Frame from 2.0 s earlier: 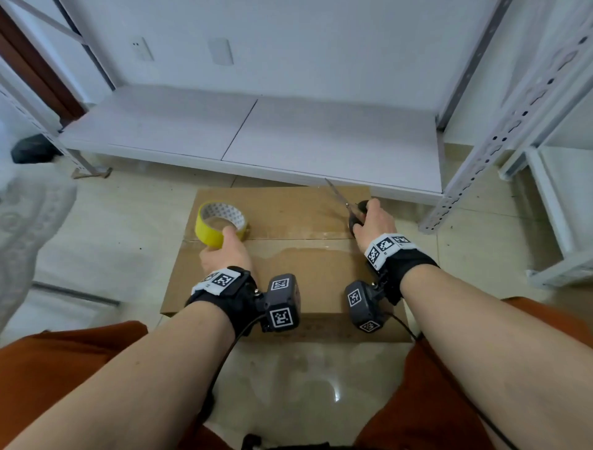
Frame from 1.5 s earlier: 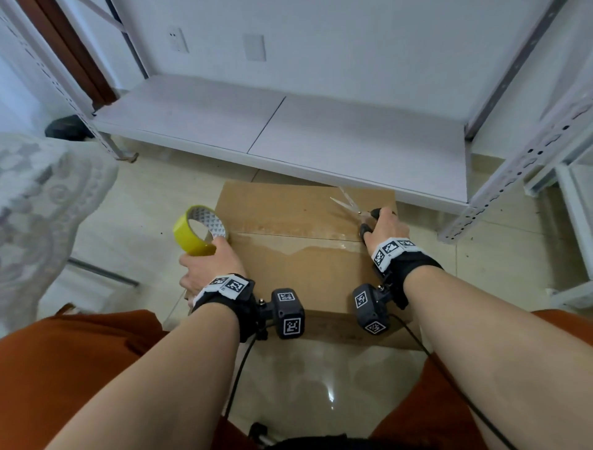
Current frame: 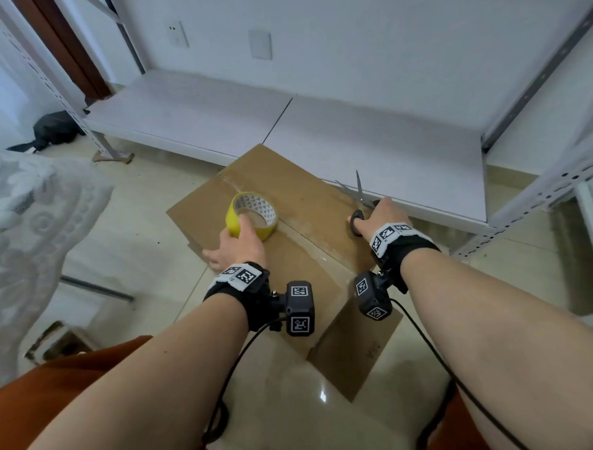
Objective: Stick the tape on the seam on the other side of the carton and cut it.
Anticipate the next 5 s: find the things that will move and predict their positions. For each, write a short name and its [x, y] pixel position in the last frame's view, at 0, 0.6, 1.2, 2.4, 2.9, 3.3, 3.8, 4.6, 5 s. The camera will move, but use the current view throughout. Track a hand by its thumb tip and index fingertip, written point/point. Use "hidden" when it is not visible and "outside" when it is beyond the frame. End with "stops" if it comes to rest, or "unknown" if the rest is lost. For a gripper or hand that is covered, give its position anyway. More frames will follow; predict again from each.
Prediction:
yellow tape roll: [251, 215] [256, 204] [285, 209] [302, 224] [308, 236] [307, 234] [306, 235] [301, 253] [311, 268]
black-handled scissors: [361, 201] [348, 226] hidden hidden hidden hidden hidden [297, 280] [297, 280]
brown cardboard carton: [289, 237] [298, 250] [293, 256] stops
left hand: [242, 218]/[231, 226] [253, 201]/[252, 213] [271, 213]/[280, 222] [291, 224]/[291, 220] [279, 218]/[283, 222] [285, 218]/[285, 221] [286, 224]/[280, 223] [276, 249]/[276, 242] [279, 264]/[279, 262]
right hand: [354, 216]/[378, 213] [346, 232]/[364, 231] [311, 226]/[309, 216] [306, 207]/[298, 212] [293, 227]/[289, 233] [290, 242]/[289, 229] [296, 246]/[296, 244] [287, 265]/[311, 264] [296, 281]/[329, 275]

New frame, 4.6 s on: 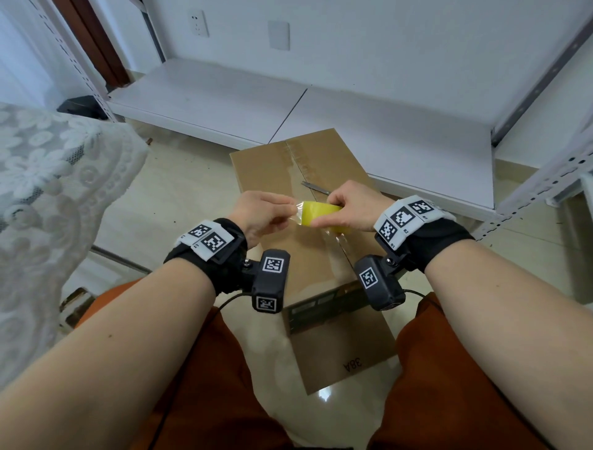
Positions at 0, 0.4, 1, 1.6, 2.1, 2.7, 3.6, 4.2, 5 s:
yellow tape roll: [322, 215] [331, 228] [333, 248] [321, 258] [289, 246] [267, 237] [248, 245] [244, 254] [241, 252]
brown cardboard carton: [310, 218] [310, 218] [310, 218] [310, 218] [301, 212] [276, 205] stops
left hand: [297, 211]/[298, 205] [300, 225]/[300, 223] [300, 251]/[300, 252] [287, 271]/[285, 274] [256, 246]/[255, 243] [236, 244]/[233, 248] [208, 260]/[208, 262] [210, 266]/[208, 265] [209, 261]/[205, 262]
right hand: [308, 225]/[331, 224] [316, 238]/[348, 233] [310, 257]/[339, 250] [331, 257]/[332, 240] [297, 252]/[308, 239] [281, 235]/[278, 229] [258, 245]/[263, 233] [262, 252]/[256, 244] [255, 249]/[255, 239]

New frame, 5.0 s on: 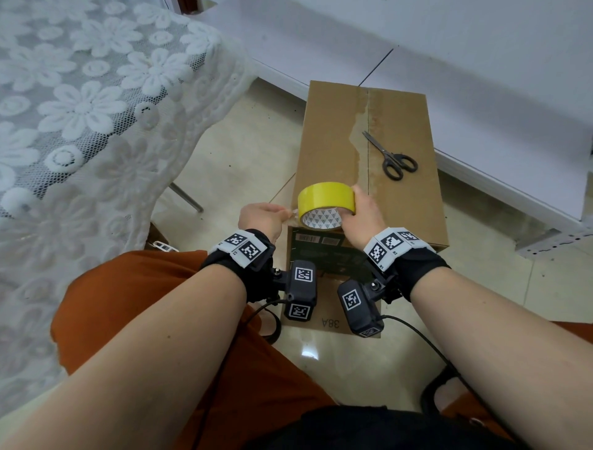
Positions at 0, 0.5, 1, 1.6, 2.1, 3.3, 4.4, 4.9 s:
yellow tape roll: [325, 205] [326, 206] [326, 205] [334, 205] [334, 209] [342, 211] [348, 209] [343, 213]
left hand: [291, 207]/[287, 208] [288, 210]/[284, 210] [289, 214]/[287, 214] [291, 214]/[289, 215] [289, 216]/[289, 216] [286, 215]/[284, 215] [290, 216]/[293, 216] [294, 218]/[288, 221]
right hand: [342, 205]/[342, 195] [344, 207]/[340, 197] [335, 206]/[338, 203] [357, 208]/[349, 196] [343, 215]/[348, 203] [359, 212]/[352, 204] [369, 209]/[360, 201] [364, 214]/[355, 205]

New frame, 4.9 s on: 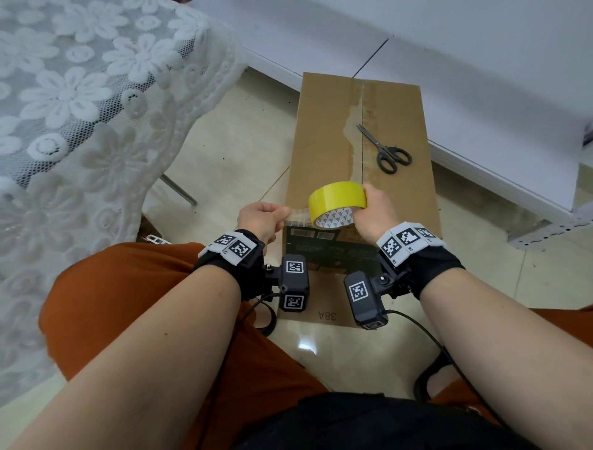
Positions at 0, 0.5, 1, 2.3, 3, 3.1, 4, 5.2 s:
yellow tape roll: [336, 204] [338, 203] [339, 204] [340, 206] [342, 207] [345, 207] [357, 211] [367, 213]
left hand: [288, 209]/[282, 212] [293, 203]/[276, 195] [295, 205]/[309, 205] [305, 209]/[307, 210] [307, 207]/[305, 207] [309, 207]/[306, 208] [313, 208]/[310, 209] [328, 209]/[330, 206]
right hand: [357, 205]/[349, 196] [352, 203]/[349, 205] [347, 205]/[349, 205] [358, 207]/[353, 204] [352, 207]/[353, 213] [355, 207]/[355, 213] [370, 213]/[368, 220] [375, 216]/[380, 223]

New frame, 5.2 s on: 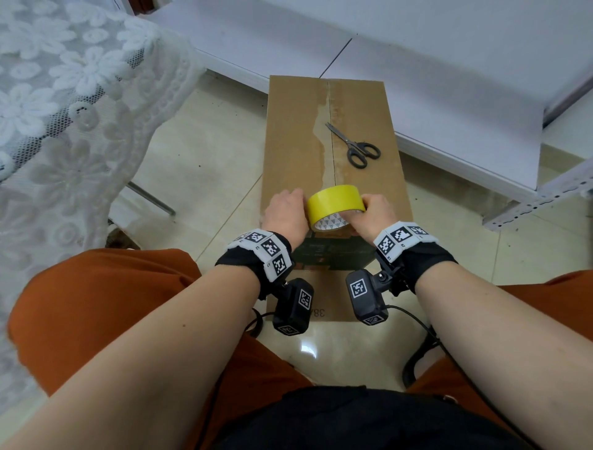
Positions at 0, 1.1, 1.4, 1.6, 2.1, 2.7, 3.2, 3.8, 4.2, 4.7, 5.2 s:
yellow tape roll: [335, 207] [356, 209] [352, 209] [351, 208] [359, 210] [372, 212] [380, 210] [371, 212] [373, 212] [394, 214] [409, 211]
left hand: [297, 206]/[300, 203] [305, 208]/[301, 209] [314, 208]/[304, 209] [317, 208]/[309, 207] [321, 209]/[311, 212] [321, 210]/[310, 214] [320, 207]/[311, 204] [331, 213]/[330, 208] [338, 209]/[328, 207] [342, 212]/[329, 211] [348, 208]/[333, 206]
right hand: [343, 209]/[349, 216] [373, 210]/[370, 212] [362, 209]/[371, 214] [363, 207]/[364, 215] [378, 212]/[373, 215] [392, 214]/[391, 214] [401, 217]/[401, 211] [380, 212]/[386, 225] [390, 213]/[386, 224] [418, 219]/[411, 224] [432, 215]/[430, 221]

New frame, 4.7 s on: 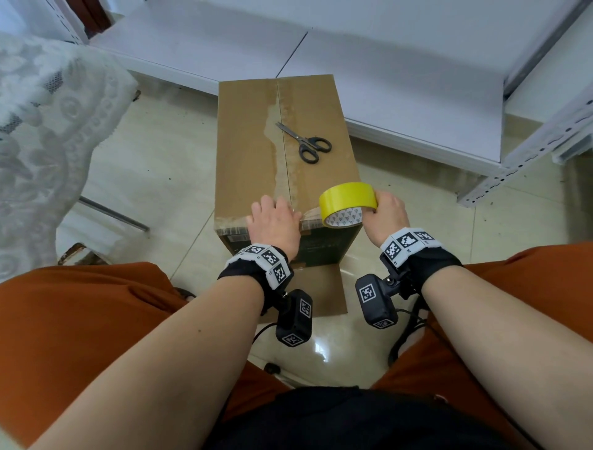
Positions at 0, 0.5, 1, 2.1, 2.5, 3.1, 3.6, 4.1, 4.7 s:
yellow tape roll: [347, 204] [362, 200] [358, 203] [378, 206] [388, 206] [398, 206] [397, 207] [395, 216] [395, 217]
left hand: [297, 209]/[285, 209] [301, 204]/[288, 203] [316, 205]/[307, 206] [320, 207]/[307, 208] [320, 207]/[307, 208] [319, 207]/[307, 208] [319, 206]/[307, 207] [318, 211]/[314, 211] [359, 253]/[357, 207]
right hand: [371, 206]/[365, 212] [384, 200]/[383, 206] [372, 206]/[369, 215] [394, 212]/[390, 203] [406, 215]/[401, 206] [421, 211]/[417, 206] [419, 213]/[419, 207] [414, 222]/[413, 217] [410, 219]/[408, 218]

